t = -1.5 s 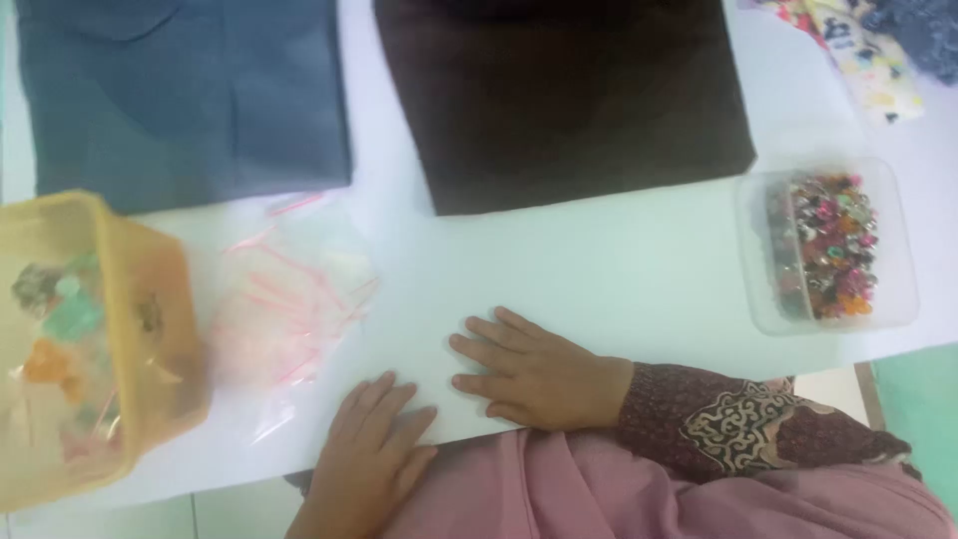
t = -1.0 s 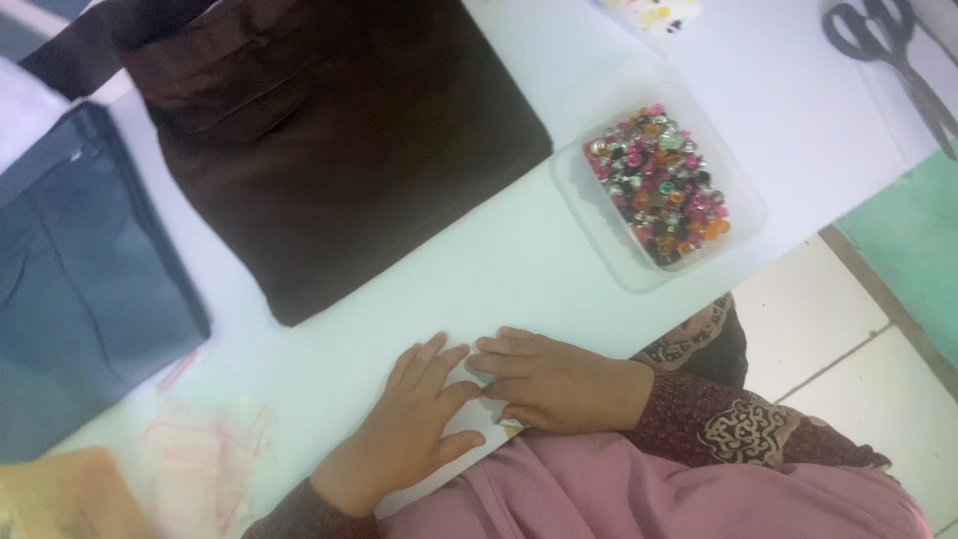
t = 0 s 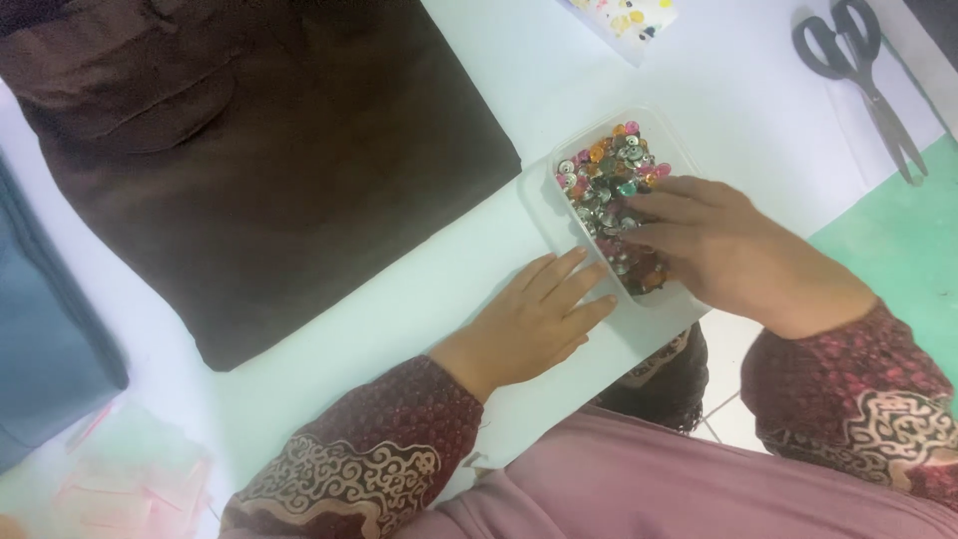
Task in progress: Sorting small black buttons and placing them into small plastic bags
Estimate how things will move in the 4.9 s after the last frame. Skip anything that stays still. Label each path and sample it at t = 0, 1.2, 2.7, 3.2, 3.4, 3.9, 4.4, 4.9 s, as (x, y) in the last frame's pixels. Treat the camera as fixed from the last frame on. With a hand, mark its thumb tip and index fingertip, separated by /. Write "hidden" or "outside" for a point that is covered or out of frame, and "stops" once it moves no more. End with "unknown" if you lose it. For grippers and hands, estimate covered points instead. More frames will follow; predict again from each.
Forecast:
small dark-rimmed shiny button: hidden hidden hidden (391, 397) (395, 394) (403, 382) (424, 383) hidden
small dark-rimmed shiny button: hidden hidden hidden hidden (420, 366) (408, 384) hidden hidden
left hand: (587, 328)/(610, 304) (584, 341)/(611, 307) (387, 388)/(386, 391) (399, 403)/(392, 386) (400, 402)/(390, 380) (405, 393)/(398, 377) (452, 423)/(441, 398) (592, 366)/(597, 354)
right hand: (652, 252)/(618, 239) (628, 161)/(618, 160) (430, 395)/(431, 390) (432, 382)/(434, 373) (435, 378)/(427, 357) (415, 386)/(410, 384) (461, 430)/(452, 419) (726, 284)/(729, 277)

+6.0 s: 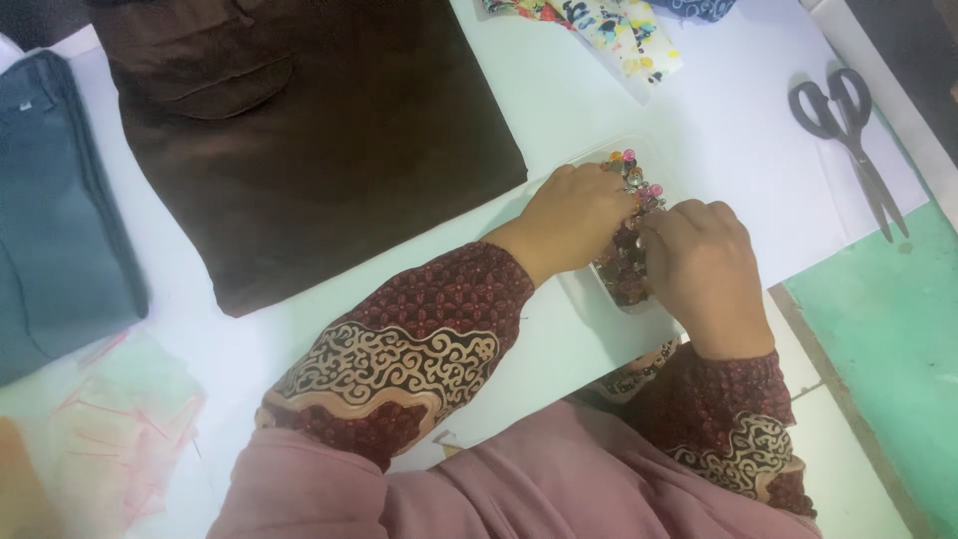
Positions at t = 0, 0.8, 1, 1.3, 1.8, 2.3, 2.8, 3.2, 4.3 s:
small dark-rimmed shiny button: hidden hidden hidden hidden hidden hidden (387, 340) (305, 415) (377, 345)
left hand: (609, 223)/(618, 219) (589, 219)/(602, 222) (586, 220)/(600, 223) (597, 220)/(598, 223) (607, 213)/(610, 222) (614, 223)/(616, 223) (386, 344)/(386, 333) (303, 418)/(298, 412) (365, 361)/(364, 347)
right hand: (657, 231)/(653, 233) (637, 254)/(636, 236) (643, 255)/(641, 234) (638, 236)/(641, 222) (636, 229)/(642, 225) (650, 212)/(648, 222) (438, 310)/(435, 319) (411, 323)/(403, 334) (412, 337)/(409, 333)

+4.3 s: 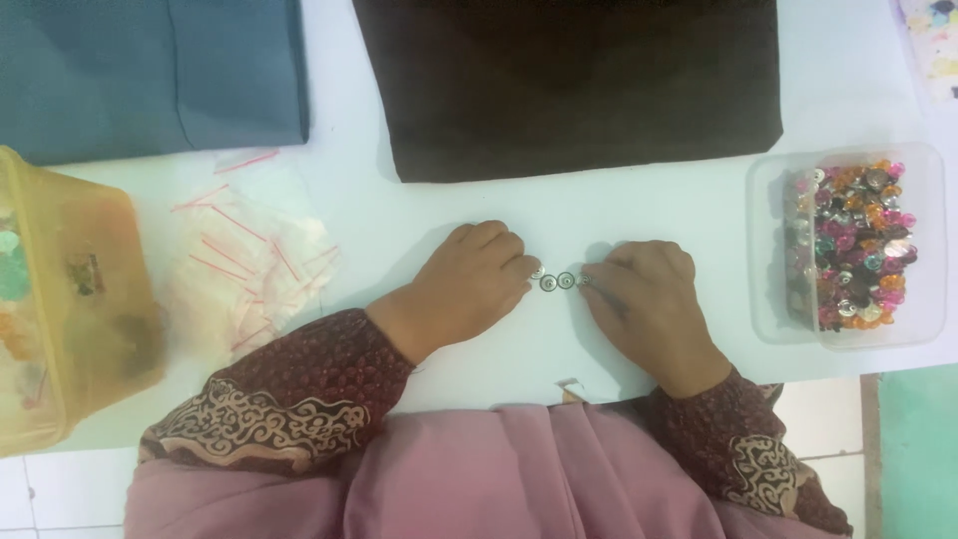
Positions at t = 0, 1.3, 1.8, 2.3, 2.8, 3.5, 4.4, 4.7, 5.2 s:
small dark-rimmed shiny button: hidden hidden hidden hidden hidden (607, 265) (574, 256) (567, 262) (567, 262)
left hand: (522, 285)/(520, 270) (839, 202)/(838, 207) (857, 192)/(853, 204) (836, 190)/(841, 218) (859, 200)/(856, 207) (530, 249)/(536, 238) (520, 252)/(531, 248) (529, 250)/(542, 248) (695, 268)/(712, 264)
right hand: (590, 281)/(588, 276) (858, 232)/(869, 226) (883, 238)/(888, 220) (945, 265)/outside (879, 261)/(897, 253) (614, 268)/(610, 265) (594, 254)/(587, 251) (597, 269)/(593, 267) (896, 246)/(889, 239)

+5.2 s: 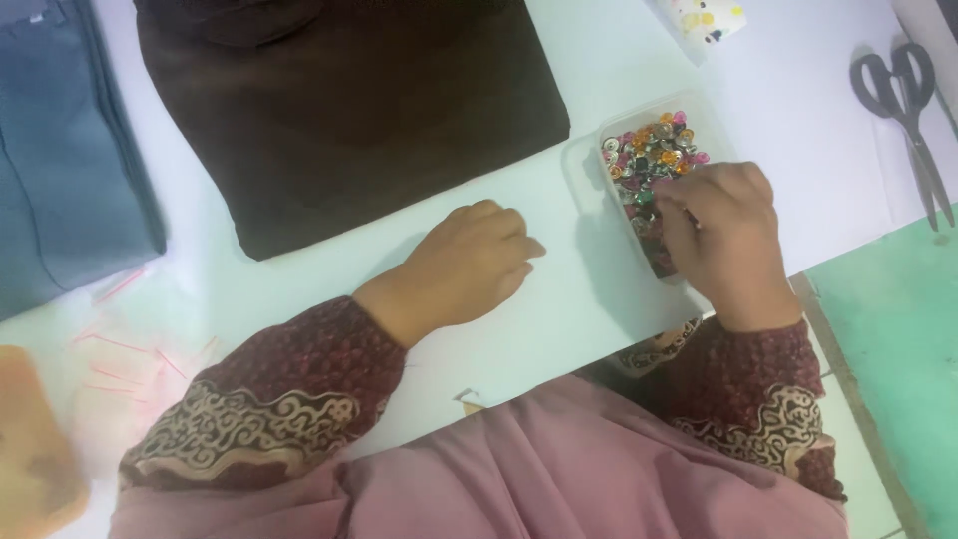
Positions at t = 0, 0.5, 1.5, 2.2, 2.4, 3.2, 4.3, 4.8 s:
small dark-rimmed shiny button: hidden hidden (558, 190) (382, 283) (383, 286) hidden hidden hidden
left hand: (522, 264)/(537, 255) (625, 158)/(611, 161) (548, 195)/(558, 193) (371, 286)/(370, 283) (371, 287)/(371, 284) (361, 288)/(381, 282) (361, 294)/(378, 293) (362, 296)/(383, 294)
right hand: (667, 195)/(656, 192) (642, 202)/(630, 190) (651, 205)/(653, 193) (437, 266)/(429, 256) (441, 272)/(431, 261) (448, 299)/(432, 276) (431, 310)/(418, 287) (433, 305)/(416, 283)

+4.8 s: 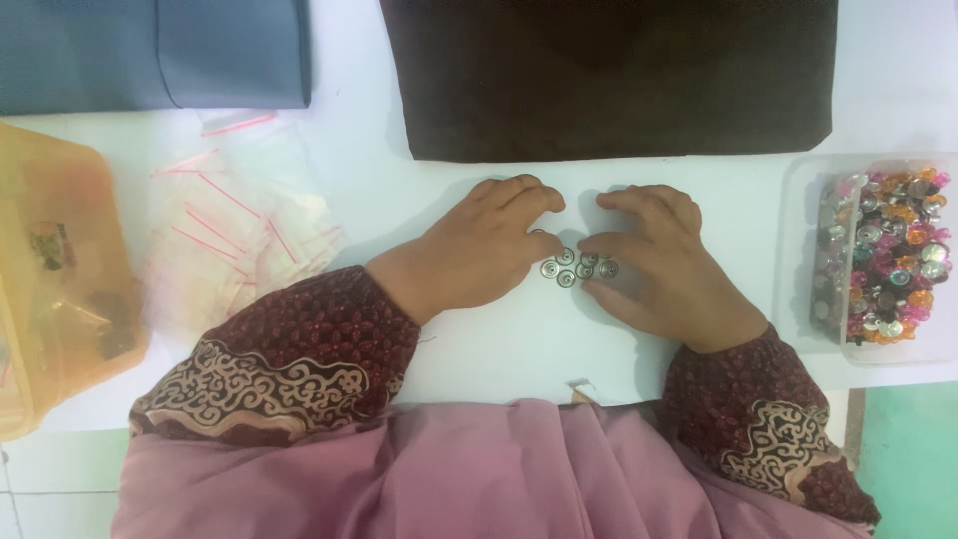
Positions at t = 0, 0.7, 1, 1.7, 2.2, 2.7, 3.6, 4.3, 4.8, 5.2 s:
left hand: (526, 243)/(547, 250) (527, 251)/(555, 259) (522, 247)/(559, 257) (525, 245)/(542, 244) (560, 254)/(581, 231) (867, 249)/(878, 234) (875, 183)/(876, 200) (531, 228)/(533, 233) (501, 211)/(523, 214) (508, 221)/(533, 223)
right hand: (593, 281)/(587, 251) (593, 277)/(589, 248) (593, 273)/(590, 247) (628, 246)/(623, 233) (650, 284)/(654, 275) (878, 248)/(889, 226) (906, 240)/(934, 224) (569, 242)/(571, 233) (601, 223)/(585, 209) (625, 252)/(615, 234)

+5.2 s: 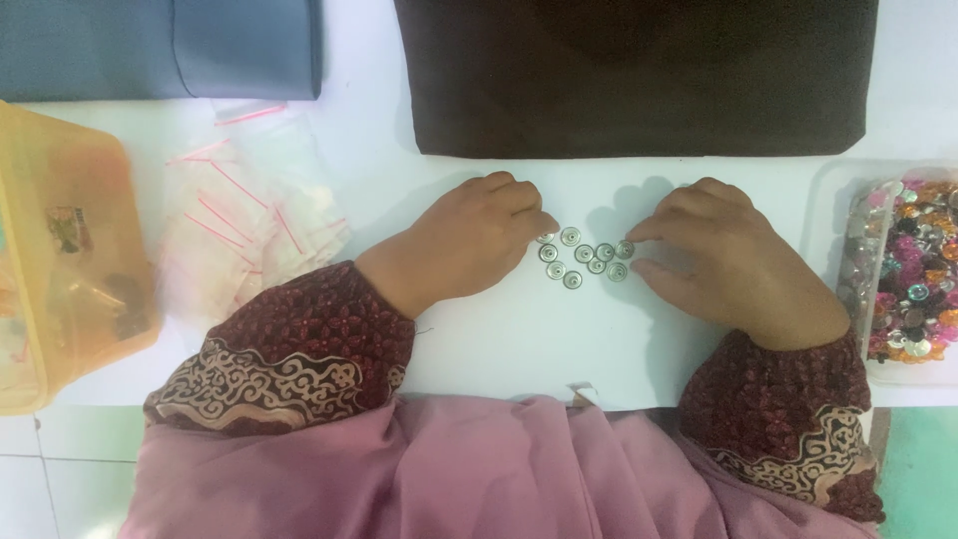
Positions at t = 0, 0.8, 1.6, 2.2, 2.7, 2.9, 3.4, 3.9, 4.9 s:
small clear zip bag: hidden hidden hidden hidden hidden hidden (203, 307) (242, 527) outside
left hand: (520, 227)/(546, 230) (520, 230)/(545, 230) (536, 239)/(578, 243) (476, 359)/(496, 345) (242, 361)/(226, 353) (232, 360)/(217, 343) (213, 385)/(189, 361) outside outside
right hand: (640, 264)/(630, 245) (599, 273)/(582, 256) (625, 272)/(604, 255) (639, 230)/(632, 219) (327, 310)/(313, 308) (217, 294)/(158, 278) (191, 278)/(188, 279) outside/(280, 534) outside

